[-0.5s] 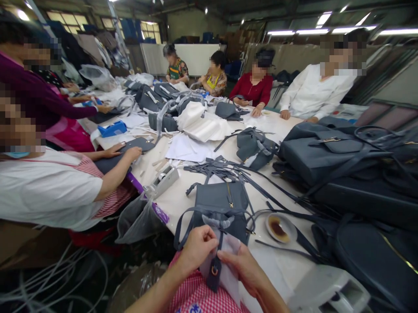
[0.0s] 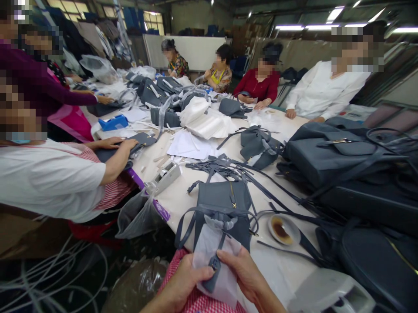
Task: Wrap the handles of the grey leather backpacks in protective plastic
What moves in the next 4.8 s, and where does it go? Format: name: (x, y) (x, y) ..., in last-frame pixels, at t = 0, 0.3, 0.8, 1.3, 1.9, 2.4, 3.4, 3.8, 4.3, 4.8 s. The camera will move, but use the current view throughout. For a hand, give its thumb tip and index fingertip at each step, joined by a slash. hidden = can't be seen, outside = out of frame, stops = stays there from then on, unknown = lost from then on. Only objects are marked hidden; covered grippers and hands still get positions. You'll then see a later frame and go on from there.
translucent plastic wrapping sheet: (217, 263) (213, 264) (216, 267) (215, 261) (227, 262) (251, 244) (246, 245) (250, 247) (246, 251) (237, 249)
left hand: (215, 272)/(219, 265) (210, 276)/(210, 257) (203, 275)/(212, 264) (200, 276)/(212, 256) (225, 242)/(223, 243) (244, 225)/(238, 237) (240, 234)/(234, 237) (238, 232)/(237, 238) (234, 224)/(238, 227) (234, 233)/(233, 232)
right hand: (218, 251)/(216, 239) (217, 237)/(217, 236) (216, 234)/(216, 239) (223, 230)/(220, 239) (222, 235)/(224, 235) (255, 272)/(250, 250) (255, 257)/(248, 255) (251, 256)/(246, 251) (251, 273)/(247, 257) (254, 269)/(248, 261)

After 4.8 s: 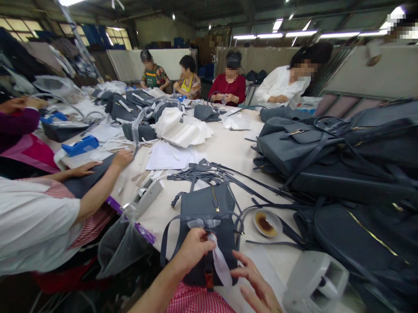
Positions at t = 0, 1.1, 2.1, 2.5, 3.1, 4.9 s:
translucent plastic wrapping sheet: (221, 263) (215, 264) (207, 267) (204, 267) (207, 264) (200, 246)
left hand: (216, 245)/(216, 244) (211, 241)/(209, 247) (206, 238)/(204, 242) (206, 237)/(203, 243) unknown
right hand: (239, 280)/(234, 271) (212, 245)/(211, 249) (207, 238)/(211, 246) (208, 238)/(210, 244) (211, 248)/(204, 243) (229, 274)/(230, 285)

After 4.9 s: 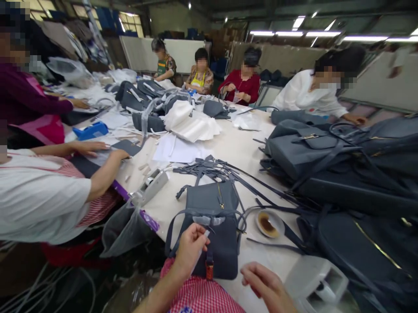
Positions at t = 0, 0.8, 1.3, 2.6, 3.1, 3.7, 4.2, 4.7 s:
translucent plastic wrapping sheet: (205, 237) (206, 242) (205, 242) (195, 258) (195, 261) (199, 249) (204, 242) (201, 266)
left hand: (209, 236)/(206, 236) (205, 238)/(207, 237) (204, 237)/(206, 238) (201, 237)/(193, 237) (203, 243)/(201, 240) (202, 241)/(204, 238) (204, 238)/(209, 241) (207, 250)/(204, 244)
right hand: (234, 265)/(233, 276) (210, 238)/(208, 247) (211, 242)/(212, 219) (203, 235)/(220, 217) (202, 234)/(219, 216) (203, 232)/(218, 214) (208, 233)/(216, 215) (207, 237)/(211, 215)

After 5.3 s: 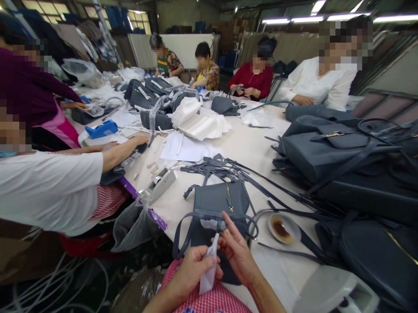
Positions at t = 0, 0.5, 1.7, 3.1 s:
translucent plastic wrapping sheet: (210, 265) (211, 263) (212, 267) (229, 240)
left hand: (217, 260)/(217, 265) (220, 262)/(219, 262) (221, 264)/(220, 261) (199, 256)/(198, 249)
right hand: (224, 231)/(224, 214) (218, 235)/(223, 216) (229, 229)/(216, 219) (246, 200)/(219, 200)

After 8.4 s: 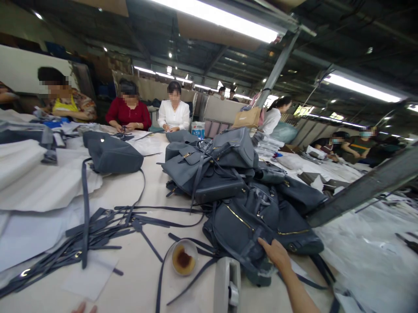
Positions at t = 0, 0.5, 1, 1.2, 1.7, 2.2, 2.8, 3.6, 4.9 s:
grey leather backpack: hidden (277, 214) (139, 199) (72, 287) outside outside outside outside outside

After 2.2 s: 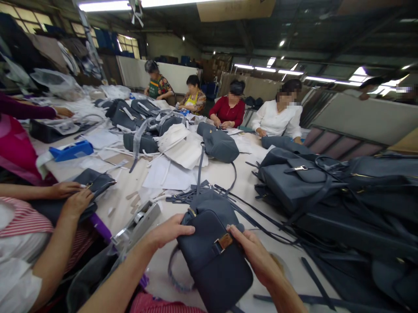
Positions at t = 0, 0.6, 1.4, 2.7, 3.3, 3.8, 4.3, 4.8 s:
grey leather backpack: (213, 248) (210, 237) (211, 230) (215, 242) (212, 245) (213, 241) (213, 242) (214, 246)
left hand: (197, 231)/(202, 225) (216, 246)/(221, 244) (207, 240)/(211, 249) (216, 256)/(224, 264) (225, 268)/(218, 273) (218, 266)/(213, 271) (219, 269)/(221, 276) (173, 221)/(170, 224)
right hand: (227, 226)/(226, 240) (234, 242)/(224, 245) (226, 255)/(211, 250) (233, 261)/(218, 264) (233, 268)/(218, 283) (231, 260)/(214, 263) (232, 260)/(217, 263) (245, 259)/(231, 260)

